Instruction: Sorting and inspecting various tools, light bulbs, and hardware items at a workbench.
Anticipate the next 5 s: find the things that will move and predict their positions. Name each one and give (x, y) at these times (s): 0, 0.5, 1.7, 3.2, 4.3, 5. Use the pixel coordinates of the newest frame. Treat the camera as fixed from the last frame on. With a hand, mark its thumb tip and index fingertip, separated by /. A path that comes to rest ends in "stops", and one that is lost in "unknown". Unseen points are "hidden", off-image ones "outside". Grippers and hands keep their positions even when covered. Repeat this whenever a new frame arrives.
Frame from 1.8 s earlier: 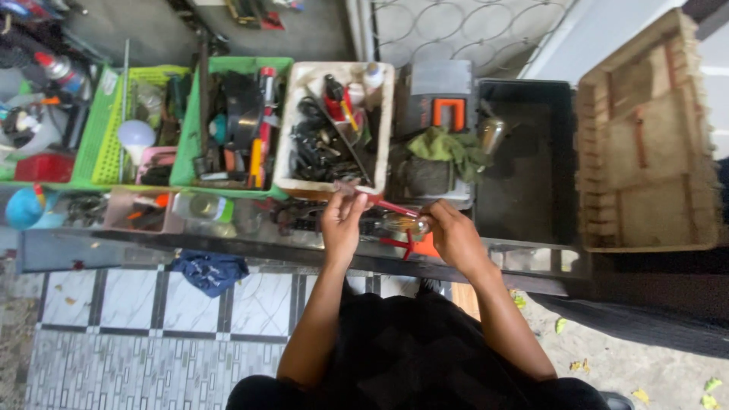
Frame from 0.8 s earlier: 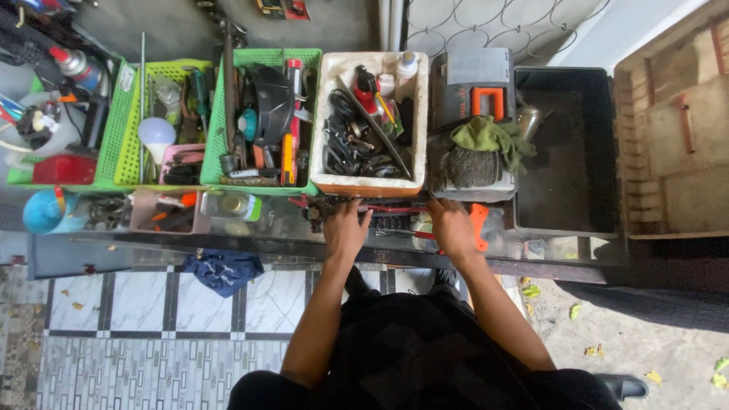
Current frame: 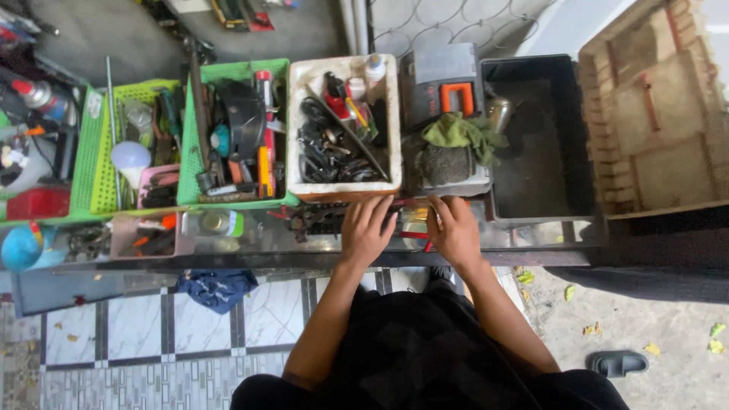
amber glass filament bulb: (498, 116) (498, 116) (498, 116) (551, 106) (516, 150) (519, 146)
dark T-handle socket wrench: hidden (472, 192) (505, 95) hidden (509, 104) (512, 116)
left hand: (396, 214)/(388, 196) (459, 201)/(454, 169) (516, 184)/(507, 152) (526, 176)/(525, 140) (546, 163)/(524, 139) (543, 159)/(522, 134)
right hand: (431, 211)/(430, 194) (487, 192)/(495, 174) (500, 157)/(517, 151) (598, 143)/(597, 137) (511, 138)/(524, 108) (510, 147)/(510, 130)

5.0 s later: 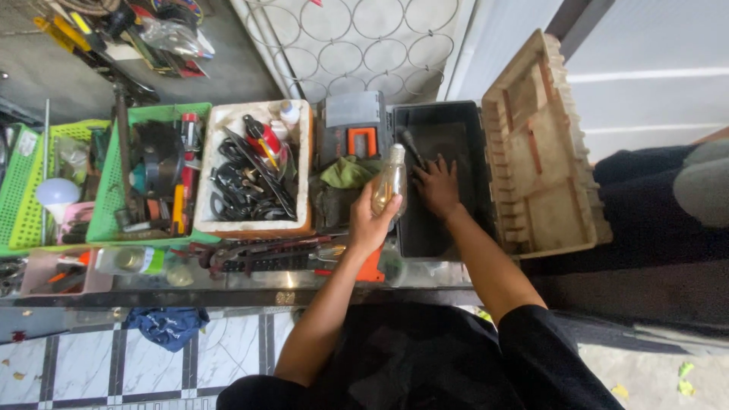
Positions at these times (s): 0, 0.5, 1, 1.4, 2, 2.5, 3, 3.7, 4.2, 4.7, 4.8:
amber glass filament bulb: (388, 183) (391, 187) (401, 188) (432, 172) (439, 158) (451, 149) (456, 145) stops
dark T-handle socket wrench: (415, 153) (421, 188) (427, 215) hidden hidden hidden hidden (426, 201) stops
left hand: (399, 197)/(387, 173) (398, 202)/(391, 181) (405, 202)/(399, 182) (424, 185)/(419, 164) (439, 163)/(430, 157) (439, 159)/(425, 151) (444, 162)/(434, 151) (440, 212)/(441, 196) (428, 226)/(428, 210) (398, 244)/(397, 227) (379, 249)/(376, 230)
right hand: (413, 182)/(413, 166) (423, 226)/(418, 202) (418, 231)/(421, 204) (429, 206)/(442, 179) (442, 163)/(437, 164) (453, 148)/(446, 150) (454, 159)/(450, 160) (431, 262)/(443, 256) (427, 256)/(429, 253) (402, 256)/(400, 241) (383, 255)/(380, 238)

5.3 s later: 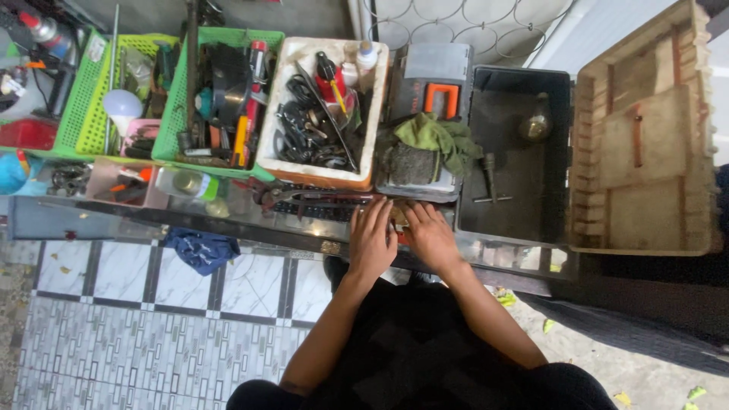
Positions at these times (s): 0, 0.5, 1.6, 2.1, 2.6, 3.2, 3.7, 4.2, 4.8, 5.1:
amber glass filament bulb: (398, 214) (395, 217) (417, 216) (467, 200) (522, 161) (505, 133) (504, 123) (503, 113) (506, 106) (507, 105)
left hand: (391, 228)/(386, 201) (388, 226)/(387, 200) (389, 224)/(386, 200) (461, 240)/(451, 193) (530, 208)/(512, 162) (530, 144)/(499, 131) (522, 130)/(494, 120) (517, 119)/(494, 110) (519, 113)/(495, 104) (519, 107)/(498, 102)
right hand: (402, 235)/(402, 204) (396, 226)/(396, 197) (419, 237)/(438, 209) (465, 231)/(488, 204) (529, 185)/(534, 177) (512, 137)/(500, 148) (512, 125)/(500, 138) (506, 126)/(498, 135) (514, 133)/(507, 123) (520, 142)/(515, 132)

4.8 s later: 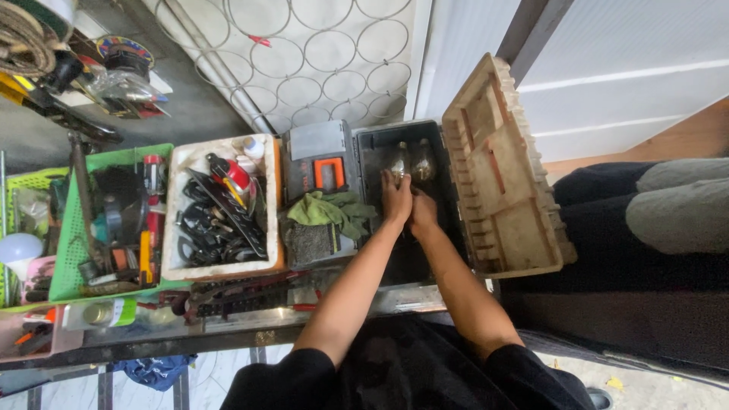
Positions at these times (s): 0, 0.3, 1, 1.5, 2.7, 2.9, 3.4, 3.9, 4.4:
left hand: (406, 173)/(386, 166) (403, 169)/(388, 164) (406, 170)/(401, 163) (397, 226)/(386, 202) (135, 309)/(105, 292) (98, 323)/(67, 305) (87, 327)/(63, 309) (101, 327)/(71, 311) (57, 327)/(29, 309)
right hand: (409, 190)/(402, 181) (417, 197)/(412, 187) (423, 206)/(419, 199) (402, 223)/(408, 198) (162, 298)/(144, 273) (119, 310)/(95, 287) (90, 319)/(67, 293) (107, 327)/(86, 302) (75, 326)/(55, 299)

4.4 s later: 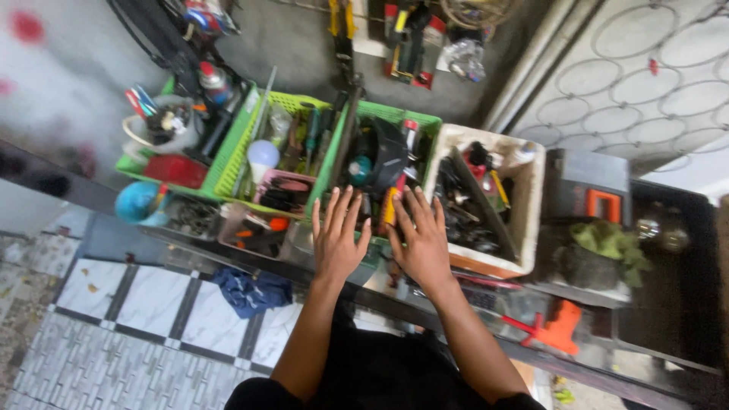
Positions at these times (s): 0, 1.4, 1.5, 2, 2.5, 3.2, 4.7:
white LED bulb: (262, 158) (264, 138) (263, 132) (282, 152) (315, 181) (398, 216) (527, 248)
left hand: (366, 220)/(358, 195) (268, 151)/(246, 118) (267, 143)/(243, 110) (265, 157)/(248, 126) (286, 189)/(278, 157) (371, 236)/(359, 192) (500, 254)/(504, 255)
right hand: (389, 226)/(396, 197) (275, 178)/(277, 154) (275, 178)/(275, 155) (263, 183)/(283, 166) (315, 200)/(331, 179) (425, 233)/(430, 215) (520, 280)/(550, 244)

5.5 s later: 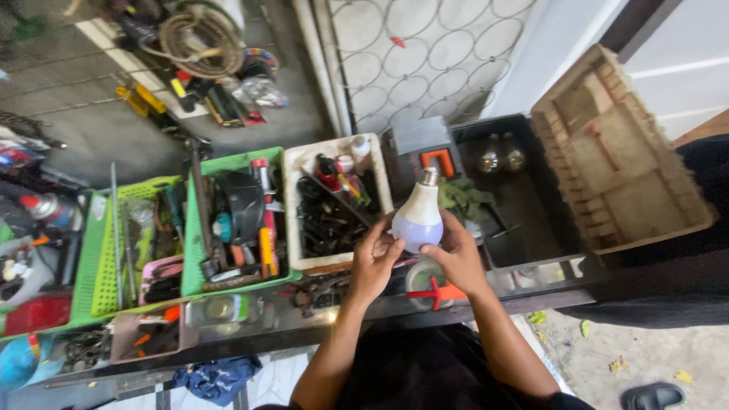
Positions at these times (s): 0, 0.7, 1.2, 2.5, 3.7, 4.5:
amber glass filament bulb: (490, 157) (490, 157) (490, 157) hidden (491, 142) (503, 138)
white LED bulb: (419, 214) (517, 158) (506, 146) (488, 140) (489, 126) (495, 149)
left hand: (402, 242)/(394, 214) (510, 188)/(493, 159) (503, 168)/(492, 136) (495, 172)/(486, 141) (484, 134)/(495, 115) (490, 149)/(498, 140)
right hand: (420, 248)/(429, 206) (516, 182)/(526, 157) (509, 146)/(514, 143) (486, 154)/(493, 120) (493, 154)/(508, 125) (514, 139)/(531, 115)

